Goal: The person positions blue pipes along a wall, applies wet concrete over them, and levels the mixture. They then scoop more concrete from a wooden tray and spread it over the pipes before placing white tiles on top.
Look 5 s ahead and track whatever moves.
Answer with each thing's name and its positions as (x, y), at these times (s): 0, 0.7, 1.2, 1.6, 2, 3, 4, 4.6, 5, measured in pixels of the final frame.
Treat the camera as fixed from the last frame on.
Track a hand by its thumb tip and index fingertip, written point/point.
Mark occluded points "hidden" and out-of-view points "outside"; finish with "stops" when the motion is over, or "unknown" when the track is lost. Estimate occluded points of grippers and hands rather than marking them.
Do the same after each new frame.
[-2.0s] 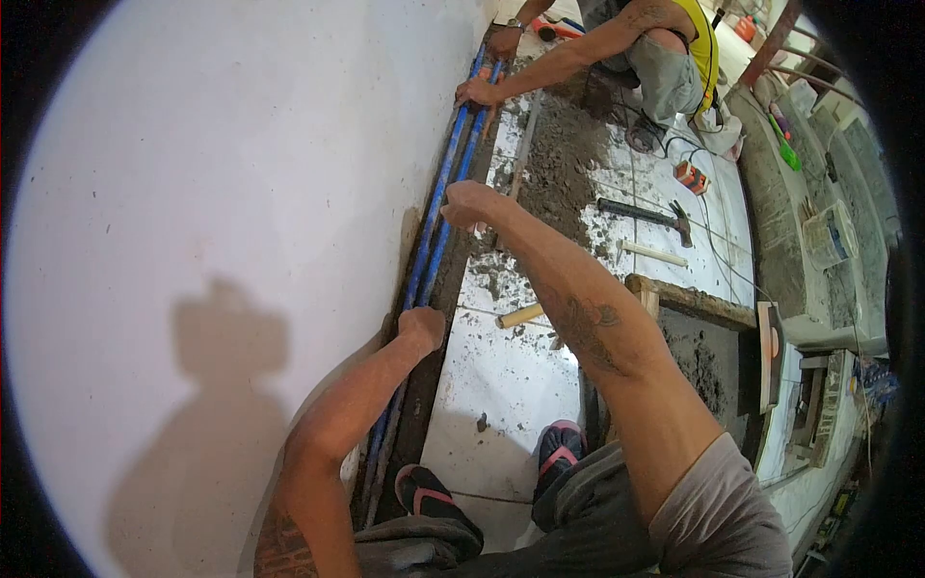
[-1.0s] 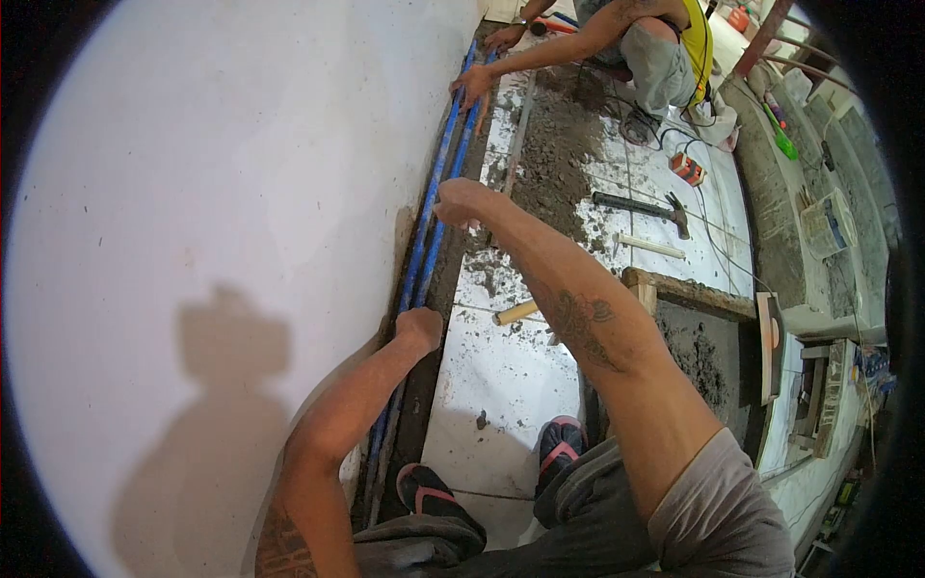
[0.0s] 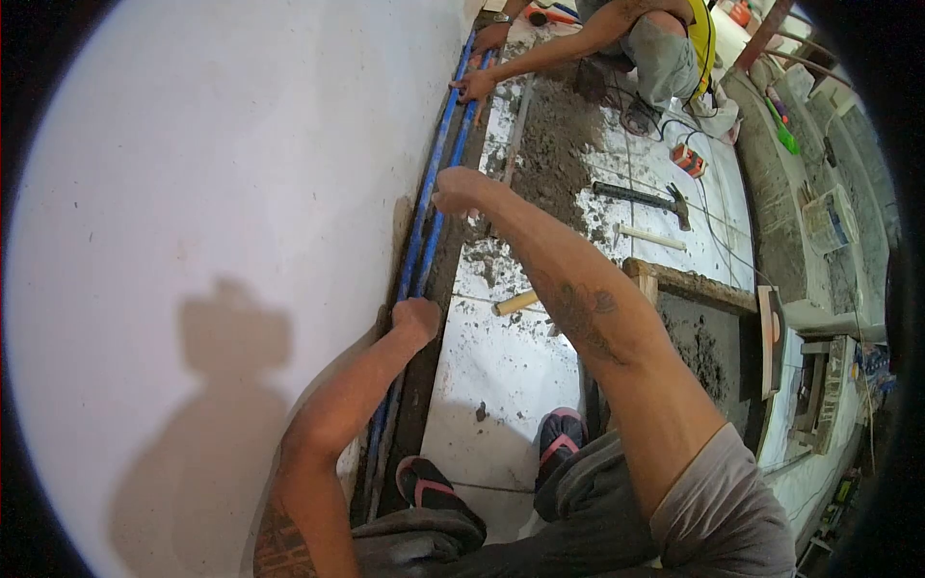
blue pipe: (412, 254) (411, 254) (412, 254) (411, 254) (411, 250) (412, 252) (414, 248) (415, 248) (428, 230)
blue pipe: (429, 254) (426, 257) (430, 254) (430, 254) (431, 251) (432, 253) (428, 248) (429, 247) (453, 234)
left hand: (425, 319)/(422, 321) (409, 297)/(393, 281) (417, 299)/(392, 284) (420, 305)/(396, 288) (420, 304)/(396, 291) (420, 306)/(397, 294) (420, 306)/(396, 290) (422, 304)/(397, 292) (422, 306)/(401, 303)
right hand: (441, 207)/(453, 208) (442, 208)/(454, 211) (447, 207)/(461, 207) (445, 205)/(459, 207) (451, 203)/(460, 208) (452, 203)/(458, 206) (425, 196)/(440, 213) (411, 192)/(419, 204) (460, 174)/(466, 181)

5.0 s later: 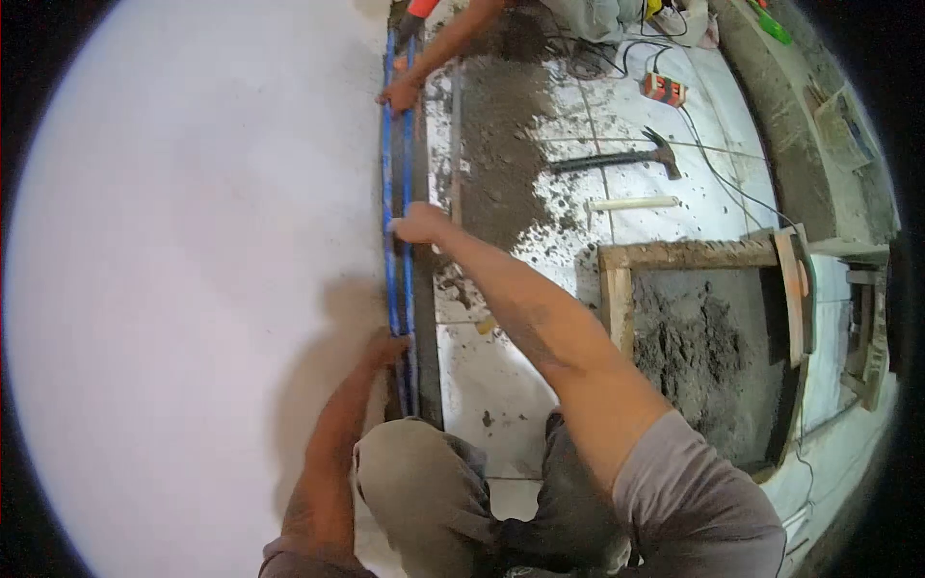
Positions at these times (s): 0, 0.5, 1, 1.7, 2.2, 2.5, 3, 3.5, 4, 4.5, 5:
blue pipe: (390, 282) (388, 229) (386, 201) (386, 206) stops
blue pipe: (409, 282) (406, 207) stops
left hand: (409, 344)/(395, 343) (395, 177)/(391, 171) (391, 168)/(385, 162) (391, 170)/(384, 165) (395, 168)/(384, 164) (399, 168)/(387, 161) (400, 175)/(385, 162) (401, 182)/(385, 163) (402, 182)/(395, 158) (395, 183)/(394, 157) (400, 176)/(391, 159)
right hand: (393, 227)/(408, 224) (512, 180)/(527, 178) (568, 217)/(573, 198) (561, 295)/(552, 274) (543, 303)/(541, 281) (497, 367)/(483, 346) (398, 433)/(405, 434) (390, 438)/(402, 444) (383, 439)/(395, 440) (385, 441)/(395, 446) (381, 433)/(390, 439)

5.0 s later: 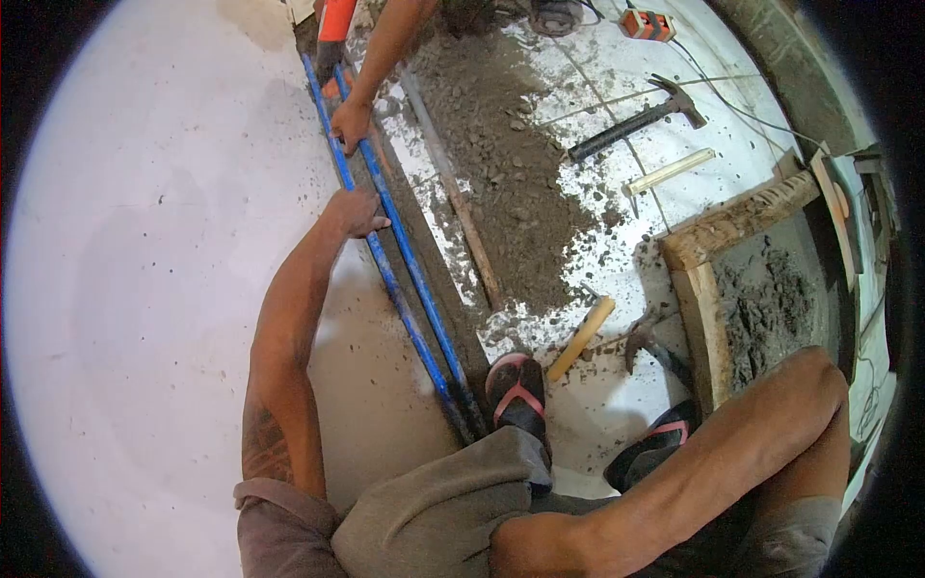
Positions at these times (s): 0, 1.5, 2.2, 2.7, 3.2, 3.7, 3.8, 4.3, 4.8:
right hand: (523, 577)/(530, 571) outside/(524, 574) outside outside outside outside/(513, 577) stops

